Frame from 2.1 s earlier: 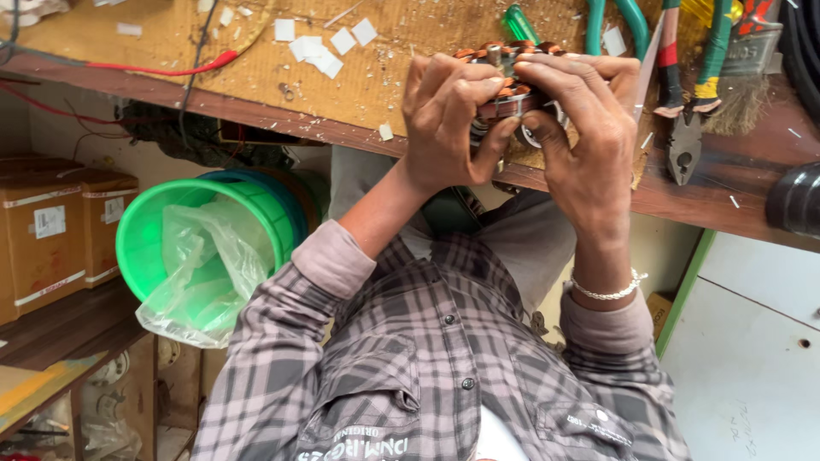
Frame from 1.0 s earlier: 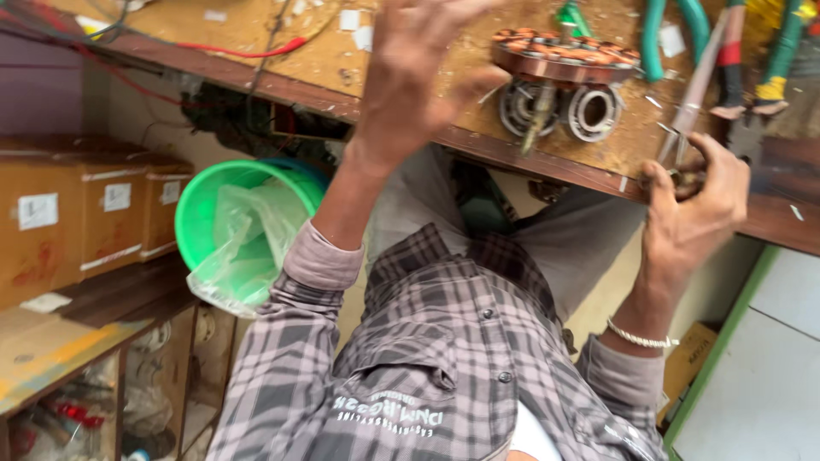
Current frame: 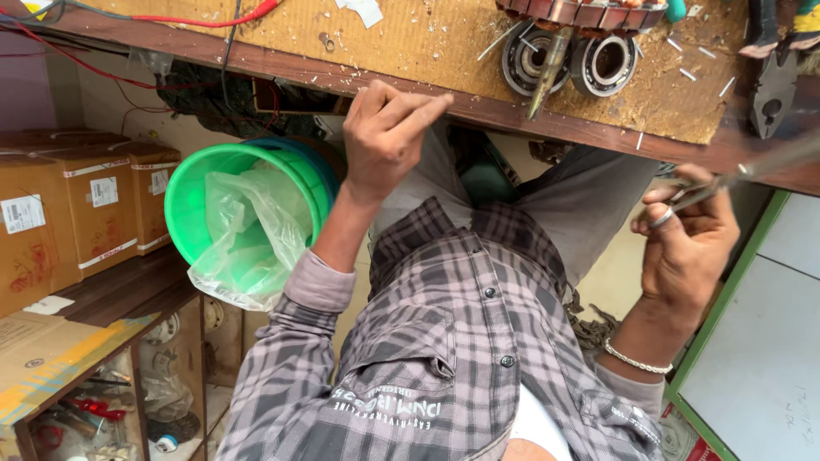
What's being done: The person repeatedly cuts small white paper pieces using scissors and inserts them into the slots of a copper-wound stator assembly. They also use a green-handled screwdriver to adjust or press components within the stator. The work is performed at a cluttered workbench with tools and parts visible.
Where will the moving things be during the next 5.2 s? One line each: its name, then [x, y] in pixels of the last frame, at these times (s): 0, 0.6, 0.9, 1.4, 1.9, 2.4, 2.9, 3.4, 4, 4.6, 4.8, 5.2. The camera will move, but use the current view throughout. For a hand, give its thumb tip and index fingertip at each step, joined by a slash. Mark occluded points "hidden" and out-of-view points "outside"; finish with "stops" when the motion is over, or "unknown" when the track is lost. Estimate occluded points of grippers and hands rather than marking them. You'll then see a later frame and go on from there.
steel scissors: [730, 179] [548, 193] [522, 202] [518, 195] [517, 189] [558, 167] [527, 192] [528, 186] [662, 150] [690, 20] [697, 34] [697, 34]
small white paper piece: hidden [500, 164] [524, 141] [509, 135] [510, 132] [495, 153] [525, 144] [520, 144] [487, 101] [519, 173] [541, 179] [543, 181]
left hand: [427, 107]/[447, 93] [491, 153]/[499, 146] [516, 129]/[518, 123] [509, 120]/[511, 122] [508, 119]/[509, 122] [495, 143]/[491, 134] [520, 133]/[520, 124] [516, 133]/[514, 129] [480, 97]/[483, 89] [502, 170]/[501, 166] [520, 169]/[524, 167] [521, 171]/[527, 168]
right hand: [652, 201]/[685, 167] [516, 269]/[507, 218] [502, 278]/[488, 224] [500, 269]/[488, 221] [499, 263]/[491, 227] [506, 243]/[509, 196] [501, 274]/[489, 218] [497, 270]/[490, 218] [570, 208]/[590, 163] [710, 83]/[722, 53] [544, 181]/[550, 146] [541, 189]/[550, 178]

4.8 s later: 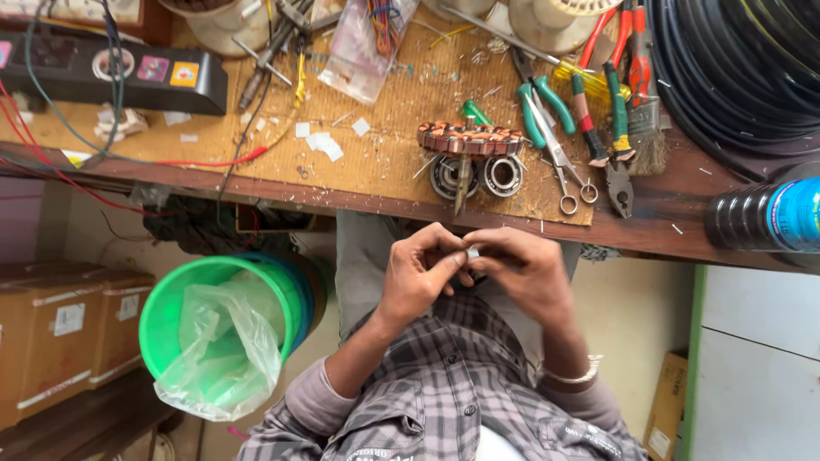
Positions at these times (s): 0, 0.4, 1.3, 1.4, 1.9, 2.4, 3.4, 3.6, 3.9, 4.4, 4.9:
small white paper piece: [471, 255] [470, 255] [454, 239] [465, 241] [448, 242] [456, 256] [462, 253] [457, 251] [461, 258] [467, 267] [536, 251]
left hand: [460, 251]/[463, 250] [462, 253]/[466, 252] [460, 239]/[455, 231] [460, 243]/[457, 235] [441, 244]/[442, 237] [451, 257]/[452, 255] [456, 248]/[453, 240] [456, 252]/[446, 248] [466, 268]/[459, 254] [466, 271]/[453, 264] [461, 180]/[485, 144]
right hand: [480, 259]/[478, 234] [478, 265]/[481, 256] [463, 236]/[464, 231] [462, 245]/[465, 232] [451, 245]/[453, 234] [462, 256]/[464, 251] [462, 254]/[467, 240] [461, 256]/[461, 247] [464, 256]/[461, 253] [466, 269]/[465, 270] [543, 253]/[540, 240]

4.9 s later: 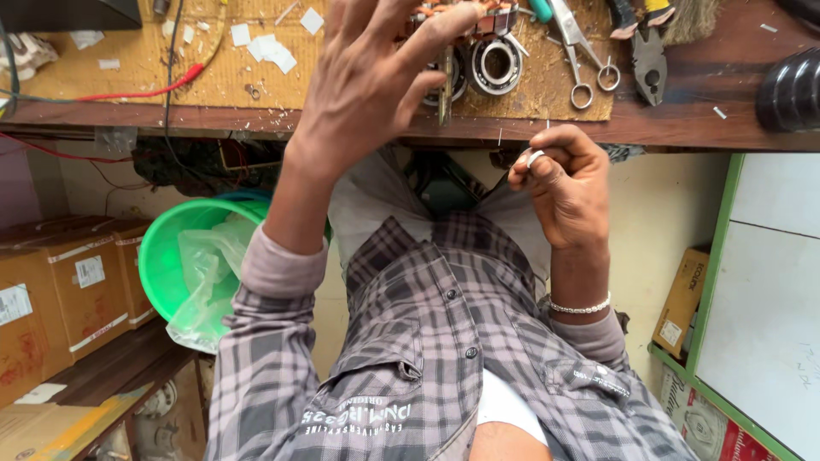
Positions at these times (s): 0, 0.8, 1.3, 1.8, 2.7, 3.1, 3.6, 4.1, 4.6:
copper-wound stator with shaft: [459, 18] outside outside outside outside outside outside outside [451, 32]
small white paper piece: [534, 159] outside outside outside outside outside outside outside [431, 43]
left hand: [432, 76]/[454, 16] outside outside outside outside outside outside outside [439, 66]/outside
right hand: [543, 161]/[539, 144] outside outside outside outside outside outside outside [425, 53]/outside

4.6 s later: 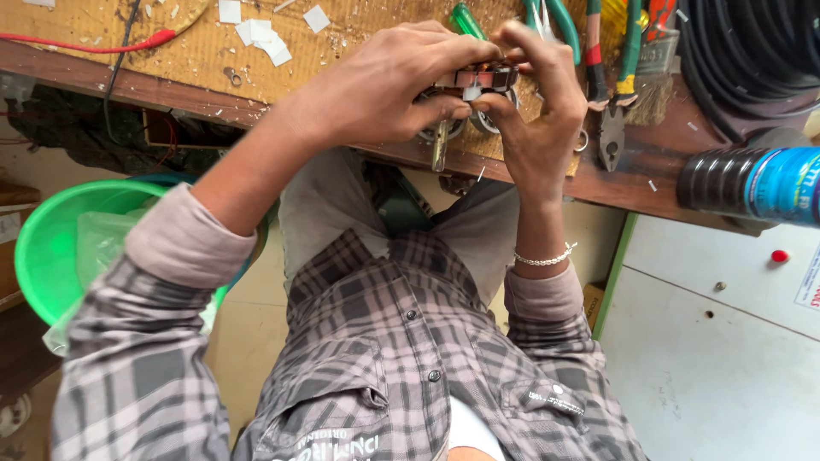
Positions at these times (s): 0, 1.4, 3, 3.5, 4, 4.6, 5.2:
copper-wound stator with shaft: [471, 79] [458, 81] [457, 74] [459, 79] [453, 96] [448, 60] [410, 65]
small white paper piece: [471, 92] [463, 109] hidden hidden hidden hidden hidden
left hand: [465, 111]/[492, 44] [467, 121]/[447, 78] outside outside unknown
right hand: [467, 101]/[509, 32] [458, 116]/[476, 74] [489, 101]/[509, 62] [493, 101]/[511, 67] [482, 108]/[498, 71] [550, 118]/[552, 110] [524, 105]/[528, 99]

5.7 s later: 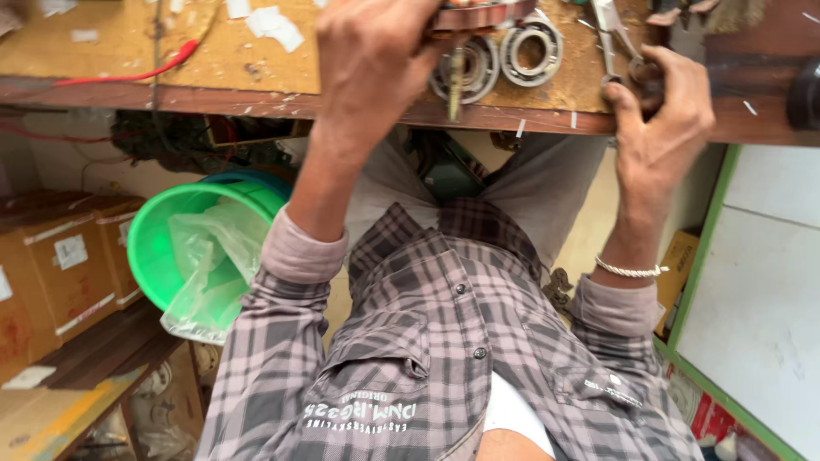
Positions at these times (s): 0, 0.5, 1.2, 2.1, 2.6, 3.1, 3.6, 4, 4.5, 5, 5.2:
copper-wound stator with shaft: [474, 13] [438, 30] stops
steel scissors: [612, 32] [601, 38] [611, 85] [649, 140] [413, 183] [405, 183] [404, 186] [406, 183] [423, 179] [406, 183] [411, 184]
small white paper piece: [238, 8] [249, 45] [263, 93] [328, 113] [371, 125] [373, 139] [372, 139] [373, 139] [336, 125] [364, 140] [374, 142]
right hand: [613, 93]/[646, 62] [627, 113]/[640, 94] [619, 145]/[645, 107] [599, 157]/[622, 136] [433, 252]/[416, 212] [428, 248]/[409, 207] [427, 252]/[404, 206] [427, 252]/[405, 204] [430, 246]/[418, 198] [426, 253]/[404, 193] [428, 256]/[410, 213]

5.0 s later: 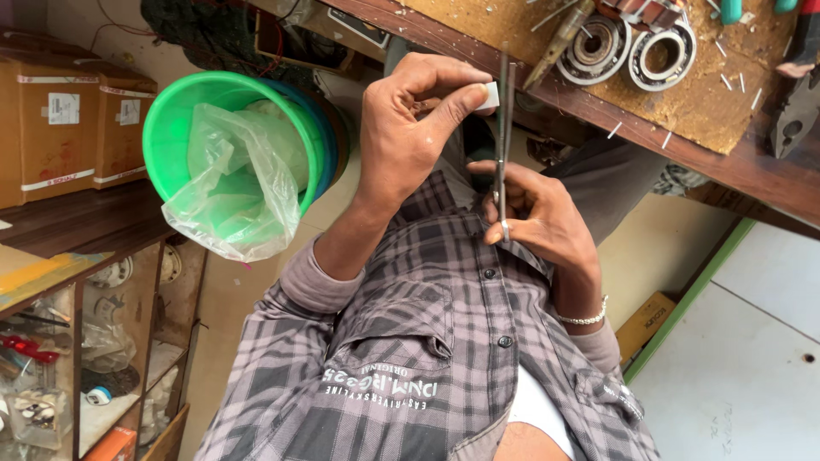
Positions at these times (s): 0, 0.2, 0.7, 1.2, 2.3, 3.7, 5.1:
steel scissors: [501, 160] [501, 164] [500, 166] [683, 150] outside stops
small white paper piece: [488, 96] [494, 103] [490, 103] [462, 77] [533, 163] [538, 149] [504, 168]
left hand: [477, 93]/[479, 75] [483, 97]/[486, 85] [484, 91]/[489, 89] [457, 84]/[461, 73] [523, 160]/[528, 157] [540, 150]/[544, 144] [488, 163]/[493, 165]
right hand: [483, 240]/[474, 172] [481, 244]/[470, 195] [486, 247]/[476, 207] [614, 190]/[646, 150] [539, 172]/[549, 157] [545, 146]/[552, 134] [509, 180]/[525, 169]

